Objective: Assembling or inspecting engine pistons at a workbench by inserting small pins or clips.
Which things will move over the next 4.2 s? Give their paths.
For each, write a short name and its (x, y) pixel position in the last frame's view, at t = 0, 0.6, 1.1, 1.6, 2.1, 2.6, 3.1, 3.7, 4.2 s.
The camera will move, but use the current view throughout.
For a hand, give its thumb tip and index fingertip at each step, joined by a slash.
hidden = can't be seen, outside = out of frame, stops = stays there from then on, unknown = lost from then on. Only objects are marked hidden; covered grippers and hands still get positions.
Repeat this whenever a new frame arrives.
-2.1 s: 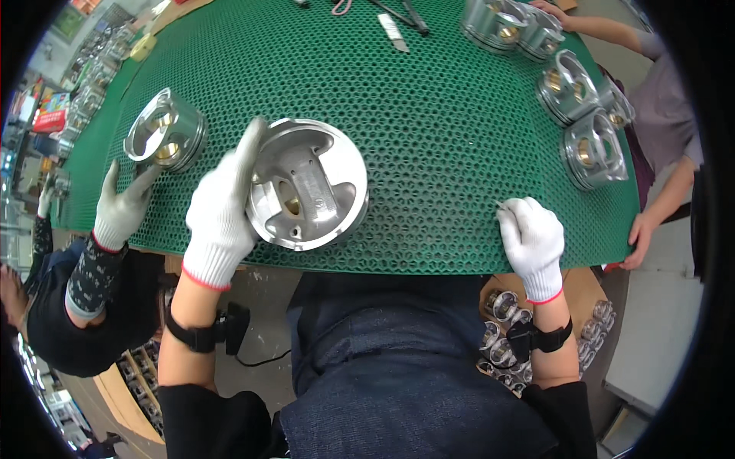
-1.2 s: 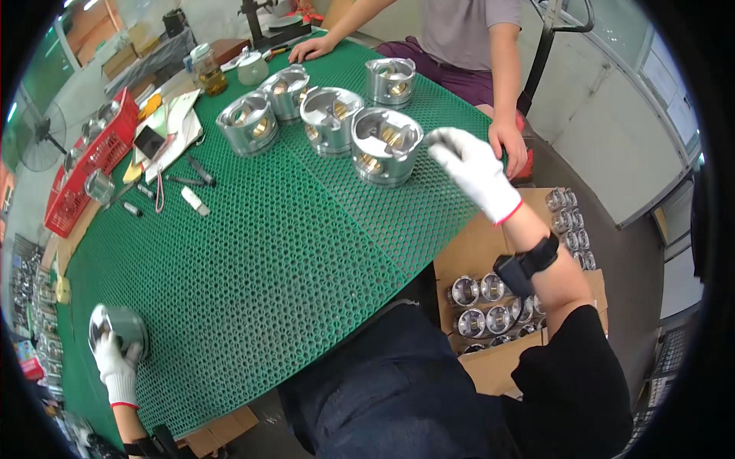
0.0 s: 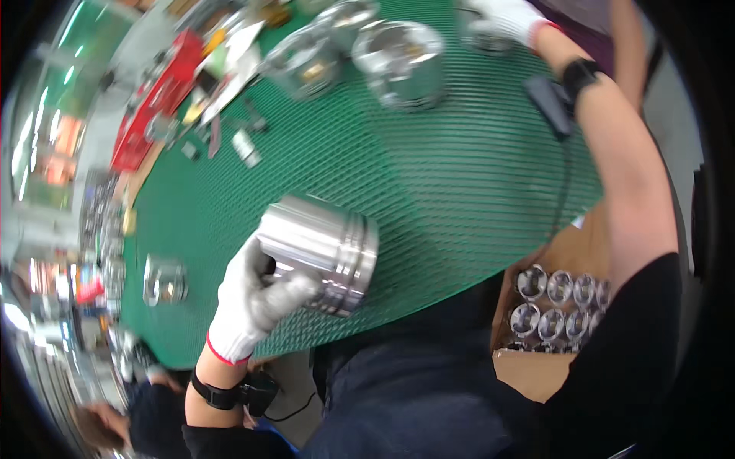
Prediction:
aluminium piston with brass bushings: (318, 254) (272, 331) (282, 330) (239, 329) (300, 350) (313, 324) (249, 313) (268, 306) (303, 343)
aluminium piston with brass bushings: (487, 23) (491, 84) (239, 228) stops
thin metal deburring tool: hidden hidden hidden hidden (348, 328) (330, 349) hidden hidden (342, 316)
left hand: (318, 276)/(298, 222) (305, 375)/(288, 348) (313, 372)/(286, 343) (246, 343)/(224, 329) (305, 337)/(293, 312) (301, 297)/(303, 267) (234, 313)/(221, 283) (256, 306)/(234, 278) (305, 330)/(297, 301)
right hand: (472, 32)/(456, 2) (510, 98)/(503, 71) (265, 240)/(236, 227) (433, 346)/(427, 346) (348, 338)/(352, 332) (333, 355)/(352, 345) (378, 354)/(376, 355) (378, 358)/(376, 367) (337, 328)/(341, 328)

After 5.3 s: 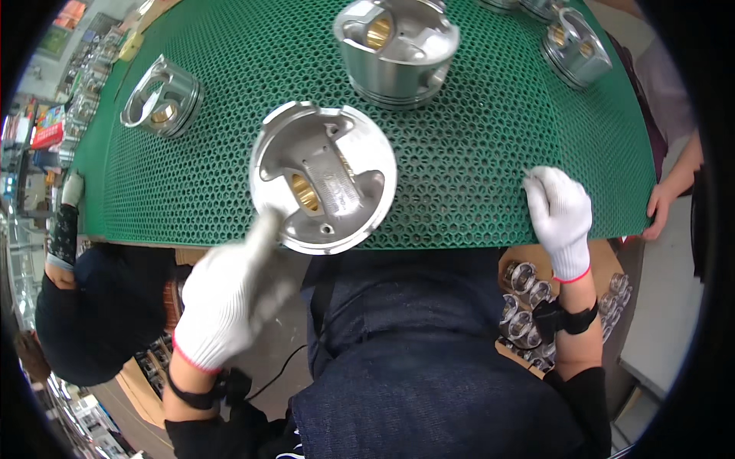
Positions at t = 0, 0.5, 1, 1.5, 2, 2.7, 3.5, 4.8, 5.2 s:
aluminium piston with brass bushings: (323, 177) (244, 197) (111, 171) (111, 171) (111, 171) (111, 171) (111, 171) hidden hidden
aluminium piston with brass bushings: (396, 50) (396, 50) (396, 50) (339, 129) (355, 217) (343, 160) (454, 193) (483, 224) (486, 198)
thin metal deburring tool: (527, 173) (525, 187) (523, 185) (524, 190) hidden hidden (451, 248) (519, 223) (495, 221)
left hand: (277, 282)/(268, 209) (264, 263)/(253, 227) (212, 115)/(199, 54) (350, 185)/(340, 148) (355, 241)/(341, 202) (325, 157)/(306, 102) (459, 144)/(468, 111) (469, 206)/(504, 161) (481, 161)/(494, 128)
right hand: (530, 181)/(533, 175) (524, 191)/(529, 187) (521, 190)/(527, 188) (523, 192)/(531, 188) (529, 188)/(532, 183) (529, 193)/(531, 185) (463, 255)/(482, 250) (526, 226)/(503, 244) (500, 234)/(500, 227)

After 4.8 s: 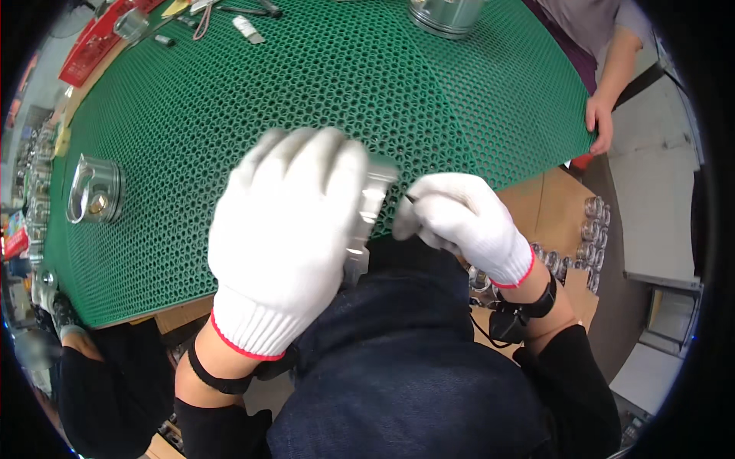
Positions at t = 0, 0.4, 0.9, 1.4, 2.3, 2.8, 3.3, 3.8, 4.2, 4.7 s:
aluminium piston with brass bushings: (356, 216) (361, 188) (330, 179) (212, 205) (212, 205) hidden hidden hidden hidden hidden
aluminium piston with brass bushings: (446, 14) (446, 14) (446, 14) (446, 14) (446, 14) (453, 12) (285, 121) (239, 219) (241, 219) (282, 232)
thin metal deburring tool: (410, 199) (384, 206) (397, 251) hidden hidden (510, 38) (351, 174) (474, 171) (477, 176) (476, 167)
left hand: (344, 202)/(358, 148) (348, 156)/(353, 119) (308, 132)/(325, 83) (239, 318)/(224, 269) (122, 267)/(98, 247) (219, 322)/(205, 308) (301, 215)/(292, 161) (244, 253)/(232, 233) (257, 251)/(245, 233) (275, 272)/(247, 236)
right hand: (416, 200)/(404, 225) (392, 217)/(395, 210) (411, 245)/(435, 233) (434, 140)/(437, 138) (468, 79)/(453, 73) outside (371, 156)/(344, 174) (474, 145)/(455, 156) (477, 153)/(459, 160) (484, 132)/(461, 145)

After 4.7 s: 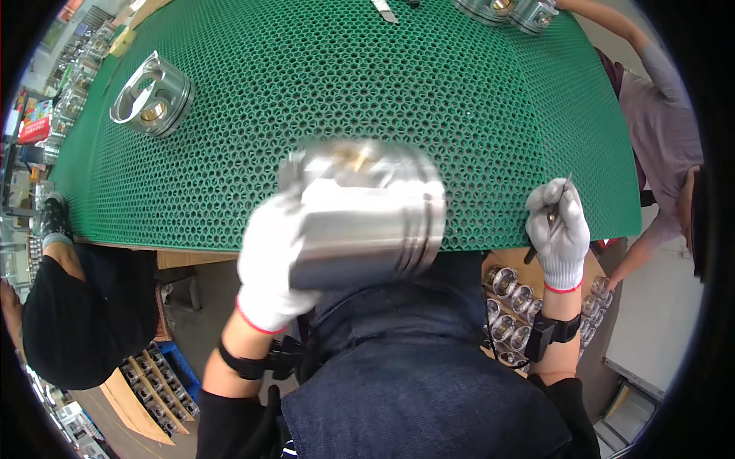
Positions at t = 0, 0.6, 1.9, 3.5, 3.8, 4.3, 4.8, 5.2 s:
aluminium piston with brass bushings: (358, 213) (419, 236) (326, 158) (321, 172) (138, 183) (131, 171) stops
aluminium piston with brass bushings: hidden hidden hidden (599, 130) (599, 130) (604, 136) (636, 158) (601, 188)
thin metal deburring tool: (551, 218) (480, 246) hidden hidden hidden hidden (604, 220) (604, 223)
left hand: (344, 253)/(330, 206) (414, 225)/(441, 172) (347, 244)/(244, 139) (305, 156)/(299, 97) (118, 174)/(115, 152) (188, 203)/(157, 165) (592, 180)/(633, 160) (560, 217)/(558, 156)
right hand: (568, 192)/(546, 194) (481, 254)/(470, 256) (450, 293)/(446, 295) (499, 237)/(497, 234) (495, 229)/(485, 220) (613, 169)/(607, 150) (622, 208)/(616, 196) (620, 210)/(613, 198)

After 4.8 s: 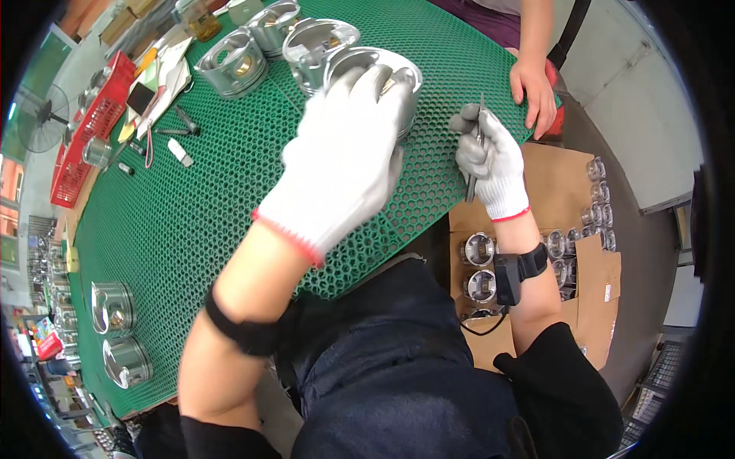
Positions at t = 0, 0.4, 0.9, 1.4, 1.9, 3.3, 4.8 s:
aluminium piston with brass bushings: (373, 94) (393, 152) (285, 300) (174, 345) (216, 328) (194, 302) (244, 286)
thin metal deburring tool: (477, 147) (476, 151) (480, 140) (410, 229) (266, 298) hidden hidden
left hand: (389, 150)/(407, 81) (399, 205)/(350, 158) (260, 317)/(235, 289) (184, 347)/(152, 345) (237, 315)/(214, 288) (225, 351)/(150, 293) (222, 251)/(227, 215)
right hand: (488, 114)/(469, 113) (487, 119)/(465, 119) (489, 111)/(466, 107) (404, 209)/(383, 201) (263, 308)/(283, 305) (295, 337)/(298, 339) (300, 293)/(304, 287)

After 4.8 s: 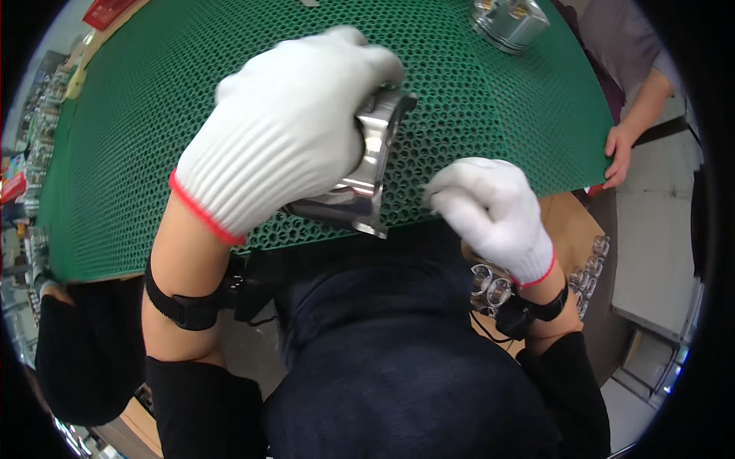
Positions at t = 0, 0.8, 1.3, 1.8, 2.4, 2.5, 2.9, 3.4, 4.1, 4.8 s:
aluminium piston with brass bushings: (358, 161) (256, 150) (79, 198) stops
aluminium piston with brass bushings: (509, 22) (509, 22) (509, 22) (509, 22) (509, 22) (509, 22) (487, 21) (329, 140) (217, 216) (218, 233)
thin metal deburring tool: hidden hidden hidden hidden (559, 152) (559, 151) (559, 166) (569, 153) (554, 146) (492, 177)
left hand: (346, 104)/(376, 68) (253, 233)/(252, 193) (123, 179)/(99, 153) (289, 233)/(282, 179) (457, 107)/(502, 49) (497, 73)/(536, 35) (514, 59)/(494, 19) (247, 115)/(286, 99) (212, 259)/(184, 235) (222, 274)/(195, 251)
right hand: (433, 202)/(433, 197) (474, 167)/(464, 152) unknown

